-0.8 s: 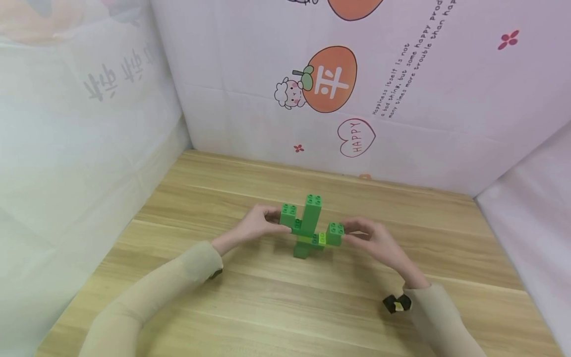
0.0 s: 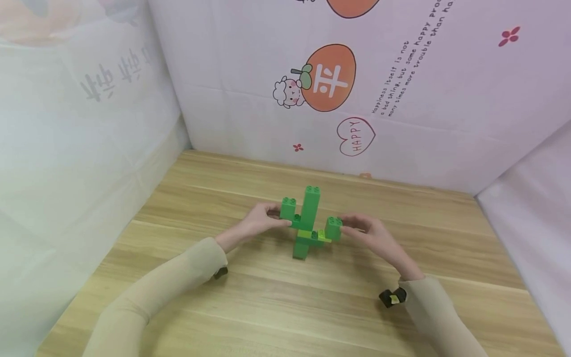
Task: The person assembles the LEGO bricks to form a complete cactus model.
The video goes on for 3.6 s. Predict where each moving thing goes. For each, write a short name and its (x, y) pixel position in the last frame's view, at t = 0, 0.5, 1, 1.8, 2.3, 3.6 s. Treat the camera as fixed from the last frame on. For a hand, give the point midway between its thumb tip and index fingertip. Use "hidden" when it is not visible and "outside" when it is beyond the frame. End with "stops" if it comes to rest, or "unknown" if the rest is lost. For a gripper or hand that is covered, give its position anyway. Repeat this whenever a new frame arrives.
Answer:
right hand: (346, 224) (345, 226) (342, 226) (340, 232) stops

